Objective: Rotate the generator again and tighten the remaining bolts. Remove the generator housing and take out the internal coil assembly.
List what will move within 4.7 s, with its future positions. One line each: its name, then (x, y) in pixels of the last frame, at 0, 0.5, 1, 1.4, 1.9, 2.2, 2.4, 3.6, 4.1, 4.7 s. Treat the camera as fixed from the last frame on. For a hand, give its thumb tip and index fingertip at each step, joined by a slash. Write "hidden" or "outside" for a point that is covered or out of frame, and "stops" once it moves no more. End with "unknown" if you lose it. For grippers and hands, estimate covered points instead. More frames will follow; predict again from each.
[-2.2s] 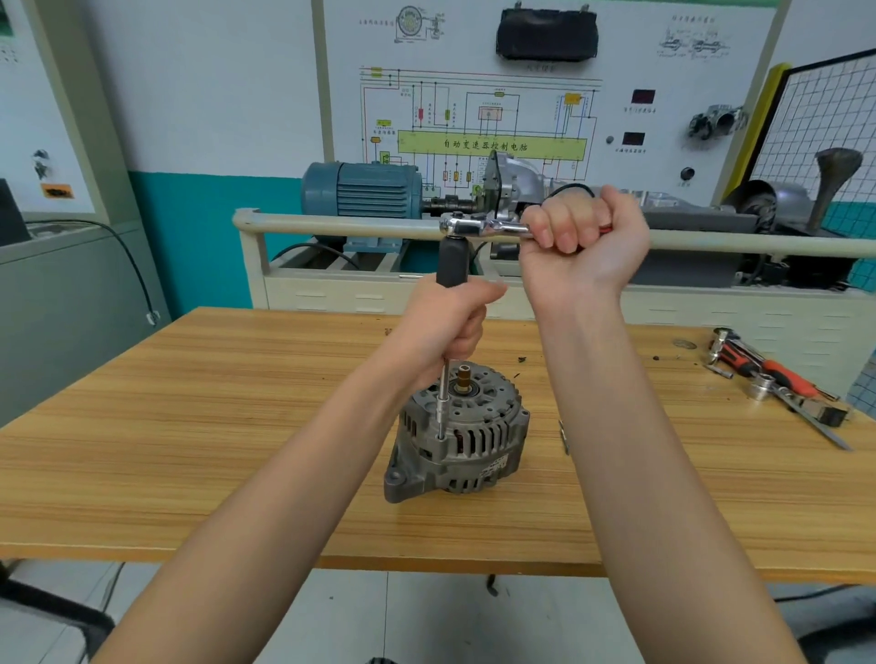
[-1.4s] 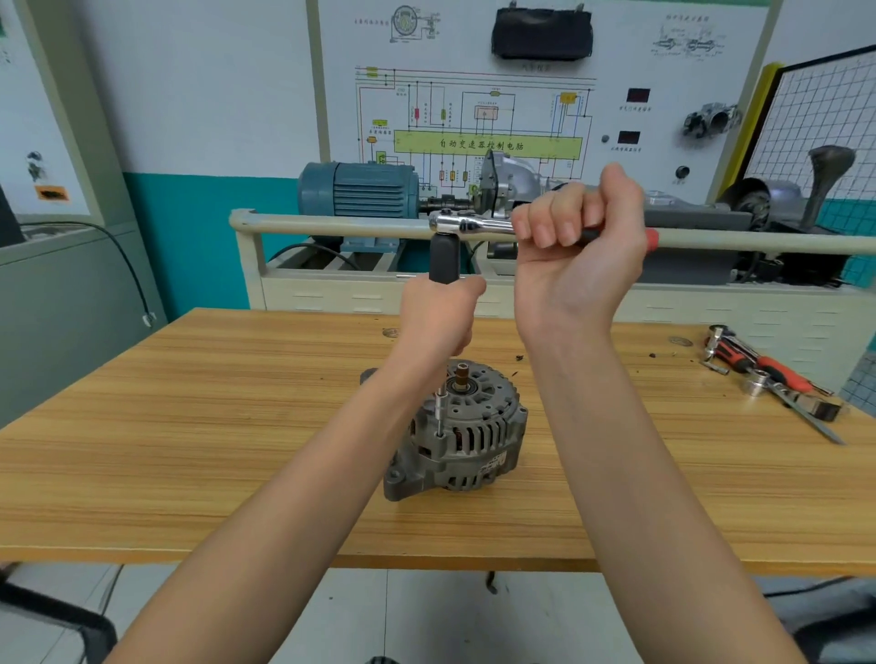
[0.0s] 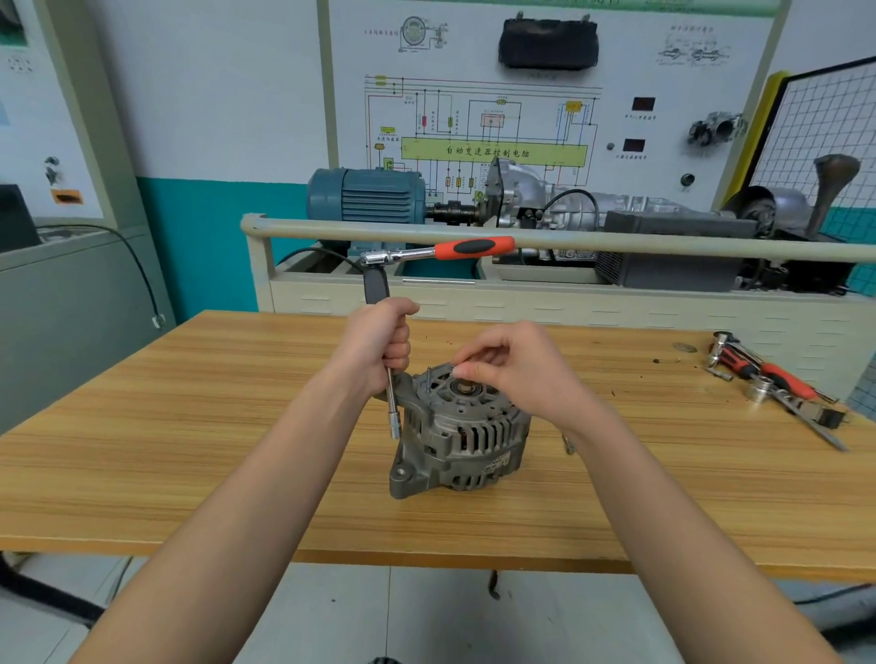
red-handled ratchet with socket extension: (381, 263) (472, 255) (520, 284) (514, 280) (384, 253) (330, 310) (351, 302) (607, 416) (581, 406) (562, 402)
long steel bolt: (519, 403) (579, 390) (579, 431) stops
left hand: (417, 312)/(389, 317) (499, 299)/(475, 309) (528, 319)/(514, 327) (524, 315)/(509, 325) (386, 270)/(380, 288) (327, 320)/(343, 336) (348, 312)/(363, 326) (584, 429)/(574, 426) (554, 410)/(548, 399) (539, 342)/(563, 310)
right hand: (448, 373)/(448, 364) (588, 399)/(596, 395) (587, 440)/(585, 432) (587, 438)/(582, 431) (384, 393)/(394, 362) (380, 414)/(389, 360) (444, 316)/(462, 290) (655, 442)/(662, 444) (617, 429)/(631, 434) (536, 332)/(526, 334)

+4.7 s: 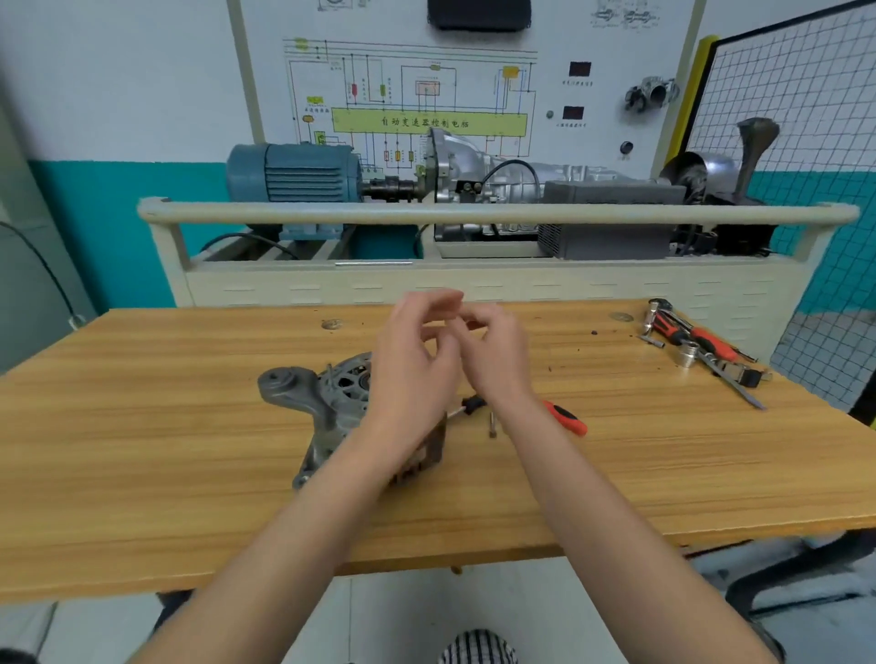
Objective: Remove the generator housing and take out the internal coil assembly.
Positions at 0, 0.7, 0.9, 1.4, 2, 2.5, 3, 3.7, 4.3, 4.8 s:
grey vented generator housing cover: (359, 393) (370, 403) (369, 405) (370, 404) (367, 403) (366, 411) (376, 413) (377, 399) (364, 331) (364, 295)
generator body with rotor and pulley: (408, 459) (367, 466) (366, 468) (368, 468) (369, 463) (374, 465) (382, 468) (371, 461) (375, 452) (375, 452)
left hand: (441, 328)/(463, 292) (317, 444)/(331, 462) (320, 458)/(342, 474) (321, 458)/(337, 478) (332, 342)/(324, 352) (296, 395)/(309, 414) (309, 419)/(314, 433) (276, 339)/(329, 365) (330, 288)/(321, 296) (326, 313)/(285, 253)
right hand: (447, 315)/(440, 318) (277, 420)/(271, 381) (281, 420)/(268, 381) (286, 416)/(272, 365) (349, 370)/(365, 352) (266, 393)/(290, 381) (278, 378)/(295, 373) (380, 385)/(388, 335) (376, 385)/(402, 286) (401, 244)/(403, 271)

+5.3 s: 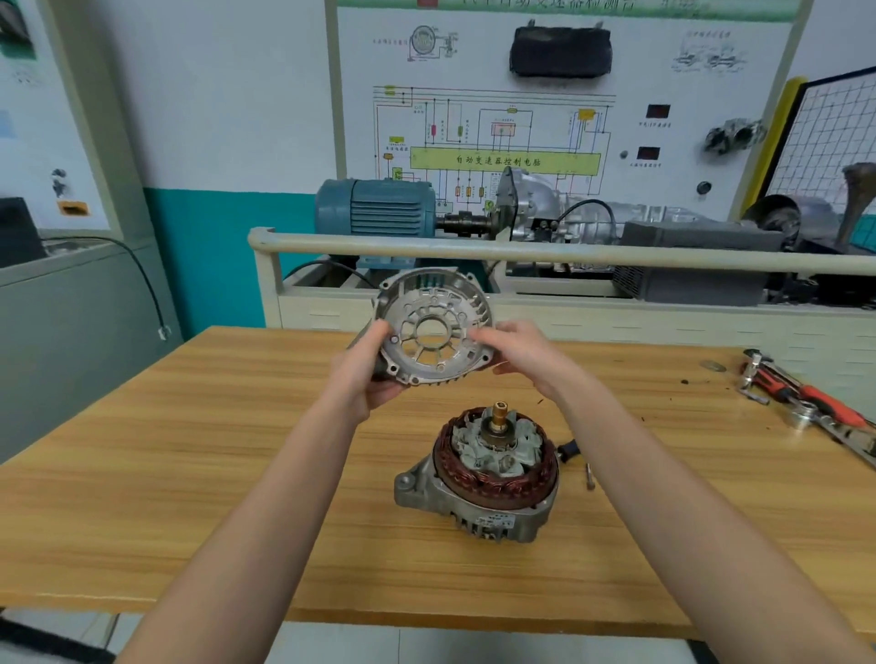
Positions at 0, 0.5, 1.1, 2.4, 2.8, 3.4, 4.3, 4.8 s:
grey vented generator housing cover: (433, 327) (386, 416) (388, 430) (391, 423) stops
copper stator coil ring: (495, 465) (495, 465) (495, 465) (496, 450) (497, 445) (496, 453) (496, 466) (496, 466)
left hand: (399, 332)/(394, 349) (357, 408)/(349, 441) (359, 410)/(324, 433) (507, 488)/(462, 401) (506, 472)/(463, 385) (506, 492)/(467, 400) (491, 520)/(447, 398) (496, 524)/(450, 404)
right hand: (465, 332)/(467, 345) (433, 394)/(439, 411) (519, 389)/(502, 378) (521, 489)/(521, 404) (519, 471)/(522, 391) (512, 495)/(520, 406) (480, 410)/(481, 407) (483, 403)/(484, 400)

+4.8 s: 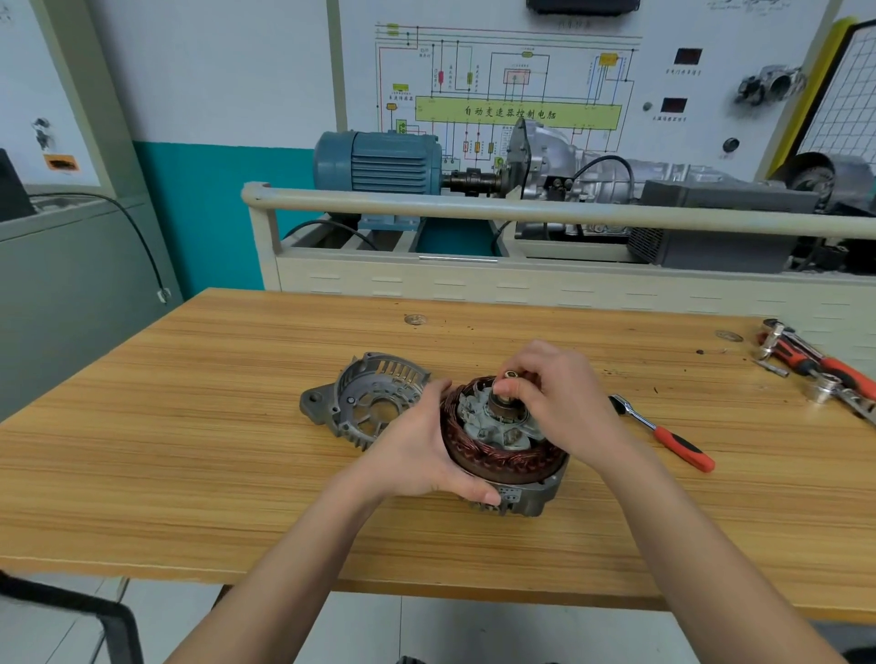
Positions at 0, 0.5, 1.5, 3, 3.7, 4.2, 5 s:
copper stator coil ring: (502, 438) (502, 438) (505, 430) (498, 327) (426, 319) (433, 343) (421, 346)
generator body with rotor and pulley: (501, 468) (499, 463) (509, 456) (509, 456) (501, 439) (498, 442) (504, 446)
left hand: (503, 499)/(456, 373) (503, 500)/(456, 371) (504, 483)/(468, 369) (506, 341)/(463, 285) (390, 311)/(408, 299) (396, 334)/(416, 327) (379, 339)/(408, 330)
right hand: (492, 373)/(492, 369) (490, 370)/(494, 368) (528, 489)/(533, 383) (520, 321)/(536, 256) (482, 385)/(481, 379) (490, 387)/(491, 384) (503, 385)/(496, 384)

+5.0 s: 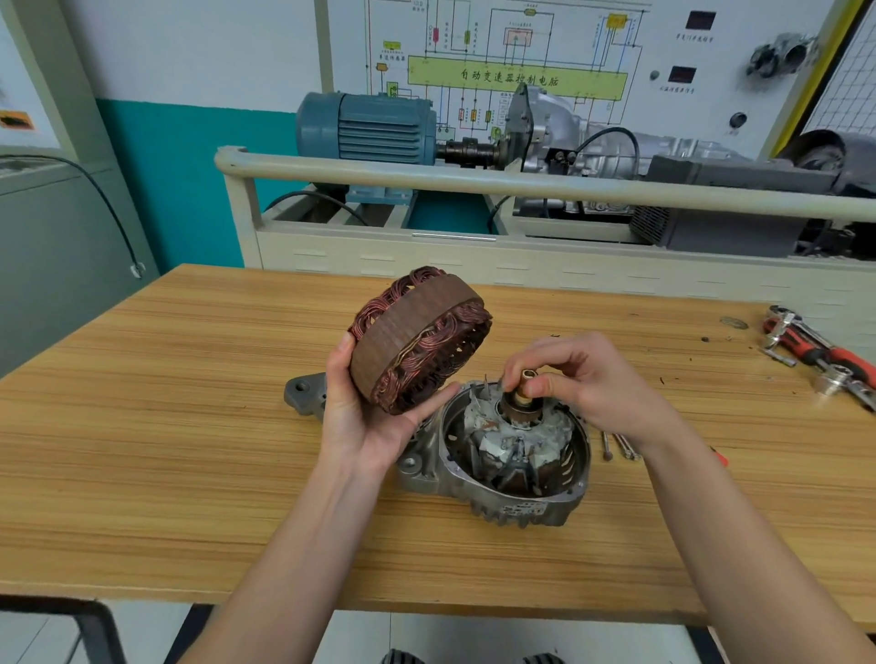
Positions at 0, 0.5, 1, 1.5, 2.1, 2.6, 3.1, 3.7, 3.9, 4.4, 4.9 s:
copper stator coil ring: (419, 340) (422, 335) (398, 331) (306, 364) (328, 340) (497, 330) (508, 356) stops
left hand: (372, 335)/(403, 318) (376, 331)/(404, 315) (355, 322)/(372, 309) (287, 348)/(256, 342) (349, 326)/(274, 307) (515, 317)/(462, 298) (513, 372)/(475, 326) (511, 345)/(504, 322) (534, 477)/(493, 380) (543, 493)/(490, 376) (535, 490)/(488, 363)
right hand: (511, 385)/(504, 383) (507, 387)/(505, 377) (566, 343)/(547, 344) (539, 336)/(523, 325) (532, 296)/(521, 291) (531, 339)/(532, 318) (537, 386)/(541, 347) (541, 340)/(514, 340) (504, 377)/(488, 369) (508, 377)/(504, 376) (513, 375)/(510, 356)

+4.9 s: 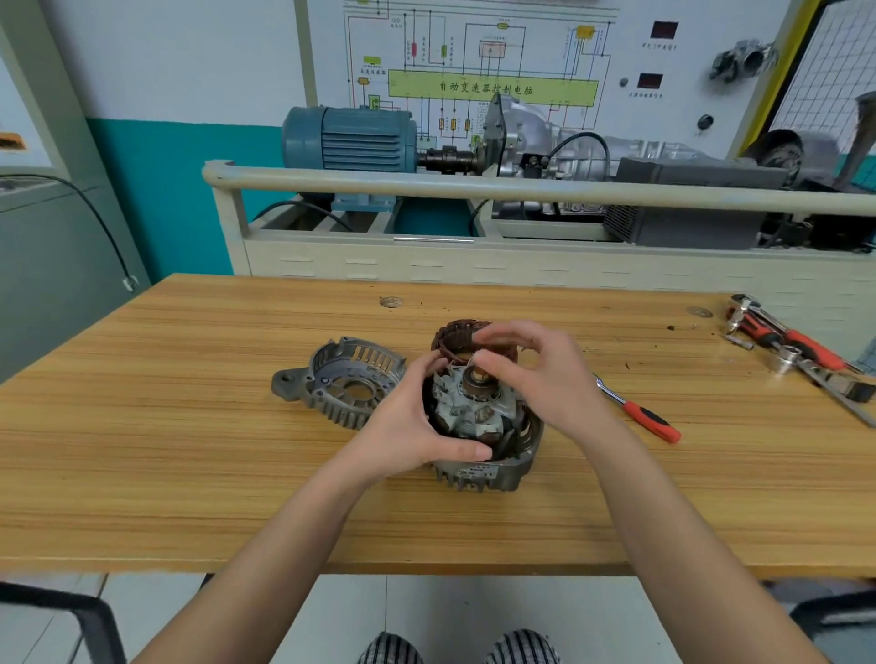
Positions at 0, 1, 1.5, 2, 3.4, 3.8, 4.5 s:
generator body with rotor and pulley: (479, 424) (481, 419) (477, 405) (476, 393) (467, 390) (465, 392) (484, 424)
left hand: (492, 455)/(453, 348) (492, 454)/(428, 356) (499, 415)/(431, 368) (477, 382)/(438, 391) (469, 437)/(420, 389) (465, 440)/(420, 389) (456, 466)/(438, 388)
right hand: (471, 354)/(469, 339) (508, 423)/(525, 365) (501, 365)/(514, 355) (500, 378)/(510, 343) (509, 411)/(509, 372) (508, 412)/(504, 376) (525, 466)/(530, 385)

